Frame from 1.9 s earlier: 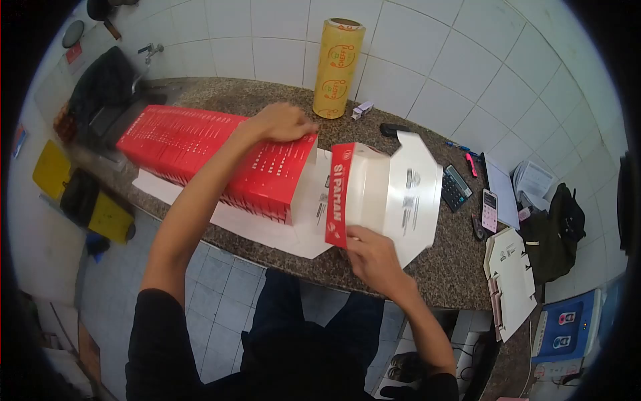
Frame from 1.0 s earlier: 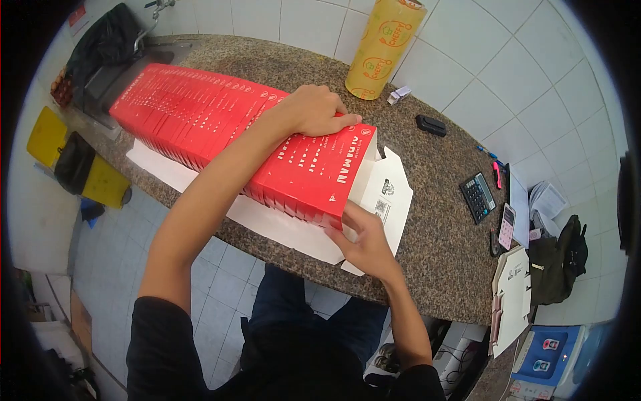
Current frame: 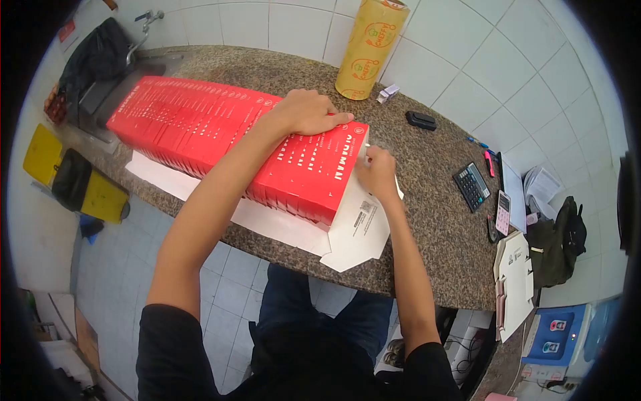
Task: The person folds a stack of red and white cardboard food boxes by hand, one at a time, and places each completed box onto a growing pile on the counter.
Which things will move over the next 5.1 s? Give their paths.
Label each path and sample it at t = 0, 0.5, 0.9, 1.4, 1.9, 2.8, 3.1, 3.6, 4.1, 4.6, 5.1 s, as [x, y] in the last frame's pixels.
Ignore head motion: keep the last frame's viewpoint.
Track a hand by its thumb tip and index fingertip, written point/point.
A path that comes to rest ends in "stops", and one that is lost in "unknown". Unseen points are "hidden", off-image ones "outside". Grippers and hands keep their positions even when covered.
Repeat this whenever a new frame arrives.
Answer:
red and white cardboard food box: [516, 284] [516, 284] [516, 284] [516, 284] [521, 284] [491, 264] [474, 255] [446, 267] [465, 266] [490, 257] [495, 257]
left hand: [351, 116]/[331, 119] [352, 119]/[327, 122] [352, 117]/[327, 122] [355, 113]/[324, 119] [338, 105]/[305, 110] [423, 283]/[427, 279] [445, 290]/[460, 282] [456, 281]/[456, 279] [469, 265]/[468, 257] [475, 288]/[473, 265] [489, 263]/[491, 262]
right hand: [356, 159]/[358, 149] [385, 117]/[357, 114] [374, 154]/[349, 158] [441, 207]/[420, 225] [510, 308]/[509, 309] [473, 318]/[475, 315] [450, 311]/[465, 298] [484, 302]/[491, 295] [456, 300]/[471, 289] [508, 294]/[517, 278] [494, 338]/[500, 311]

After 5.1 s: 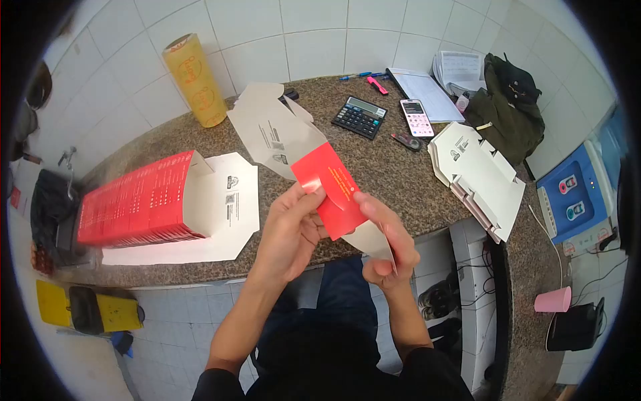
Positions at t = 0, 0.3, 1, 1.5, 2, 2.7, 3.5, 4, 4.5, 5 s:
red and white cardboard food box: [316, 170] [281, 167] [293, 178] [309, 203] [278, 222] [270, 222] [276, 318] [277, 300] [274, 297] [258, 244]
left hand: [315, 181]/[336, 176] [303, 189]/[335, 185] [300, 215]/[313, 205] [303, 222]/[317, 193] [283, 213]/[292, 193] [238, 189]/[262, 183] [278, 236]/[297, 238] [283, 221]/[293, 226] [274, 216]/[284, 230] [237, 226]/[248, 222]
right hand: [381, 262]/[363, 224] [328, 246]/[333, 209] [350, 223]/[353, 186] [347, 207]/[355, 184] [316, 247]/[317, 225] [310, 270]/[307, 258] [324, 272]/[314, 260] [305, 245]/[310, 242] [309, 238]/[304, 234] [331, 277]/[327, 232]

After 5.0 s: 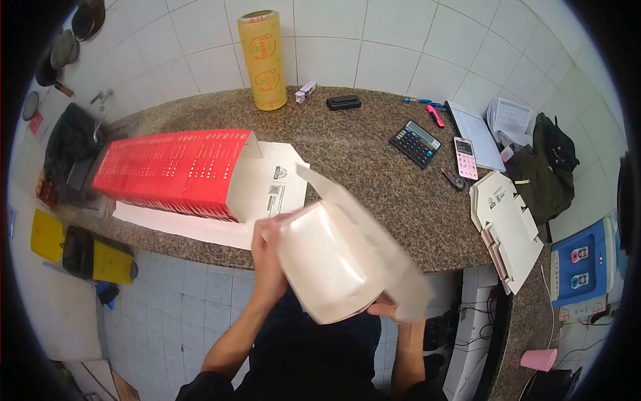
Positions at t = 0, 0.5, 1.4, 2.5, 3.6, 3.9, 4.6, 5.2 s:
red and white cardboard food box: [335, 256] [335, 295] [305, 253] [248, 170] [262, 181] [276, 184] [270, 177] [266, 180]
left hand: [287, 223]/[297, 221] [308, 277]/[317, 237] [277, 221]/[265, 205] [248, 129]/[239, 135] [248, 125]/[240, 132] [247, 125]/[239, 134] [249, 126]/[240, 134] [242, 119]/[240, 114]
right hand: [371, 295]/[376, 252] [371, 278]/[369, 252] [408, 289]/[433, 269] [240, 210]/[230, 203] [256, 218]/[251, 213] [275, 159]/[279, 149] [282, 111]/[264, 120] [277, 120]/[260, 129]

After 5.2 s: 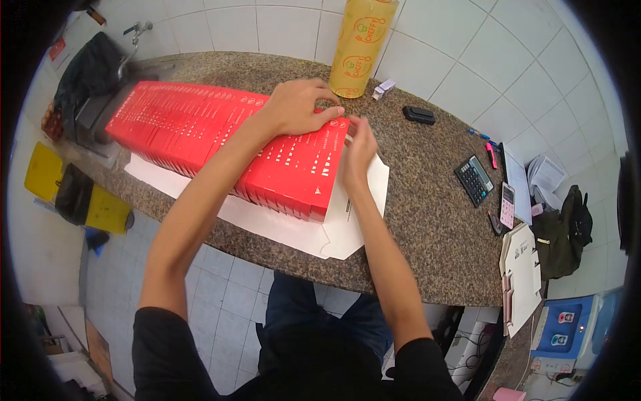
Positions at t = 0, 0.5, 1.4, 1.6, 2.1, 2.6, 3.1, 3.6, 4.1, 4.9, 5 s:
red and white cardboard food box: [523, 274] [523, 274] [523, 274] [526, 277] [526, 269] [459, 270] [451, 271] [458, 264] [451, 273] [479, 247] [469, 241]
left hand: [340, 107]/[333, 98] [310, 216]/[321, 161] [320, 189]/[325, 150] [326, 203]/[326, 167] [418, 274]/[425, 254] [446, 313]/[460, 301] [448, 294]/[450, 286] [463, 284]/[465, 266] [453, 323]/[459, 316] [495, 286]/[506, 292] [492, 287]/[503, 292]
right hand: [370, 119]/[342, 119] [342, 173]/[315, 167] [512, 295]/[519, 293] [516, 310]/[520, 307] [539, 301]/[537, 299] [481, 322]/[488, 318] [464, 315]/[481, 307] [474, 309]/[491, 305] [505, 302]/[501, 289] [486, 343]/[508, 313] [482, 321]/[501, 303]

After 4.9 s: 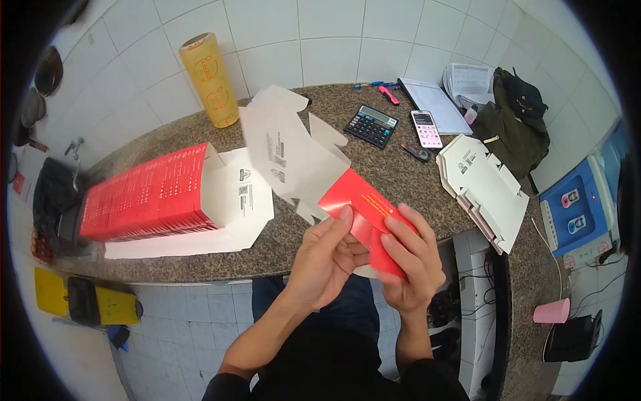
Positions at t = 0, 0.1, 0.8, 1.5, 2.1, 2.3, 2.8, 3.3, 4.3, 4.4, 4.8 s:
red and white cardboard food box: [325, 180] [317, 180] [381, 221] [333, 224] [295, 313] [304, 328] [311, 316] [310, 300] [334, 281] [329, 282] [324, 292]
left hand: [339, 207]/[374, 207] [342, 210]/[375, 209] [346, 241]/[356, 224] [275, 202]/[273, 171] [288, 247]/[304, 242] [289, 247]/[306, 242] [301, 238]/[309, 221] [300, 221]/[304, 208] [288, 263]/[275, 219] [291, 273]/[285, 225] [288, 287]/[289, 260]
right hand: [368, 275]/[387, 229] [361, 252]/[380, 222] [403, 198]/[404, 171] [346, 264]/[353, 249] [335, 259]/[326, 259] [326, 292]/[322, 281] [325, 271]/[325, 259] [318, 252]/[320, 248] [368, 260]/[357, 237] [371, 266]/[355, 242] [356, 268]/[348, 250]

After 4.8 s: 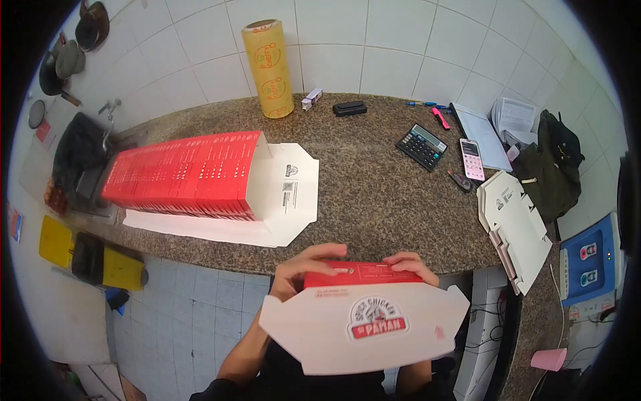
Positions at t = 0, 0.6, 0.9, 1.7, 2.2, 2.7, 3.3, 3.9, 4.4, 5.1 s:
red and white cardboard food box: [363, 306] [319, 250] [333, 219] [263, 170] [263, 177] [265, 184] [271, 178] stops
left hand: [329, 296]/[336, 269] [295, 213]/[292, 205] [315, 164]/[323, 173] [259, 128]/[252, 134] [259, 127]/[253, 135] [258, 126]/[253, 132] [259, 126]/[251, 134] [260, 127]/[252, 135] [259, 124]/[247, 138] [297, 142]/[295, 121]
right hand: [396, 287]/[390, 268] [414, 285]/[428, 266] [363, 296]/[358, 288] [267, 202]/[254, 198] [258, 212]/[249, 203] [288, 182]/[275, 158] [272, 142]/[271, 145] [289, 162]/[274, 175] [466, 219]/[476, 214] [530, 251]/[527, 252]

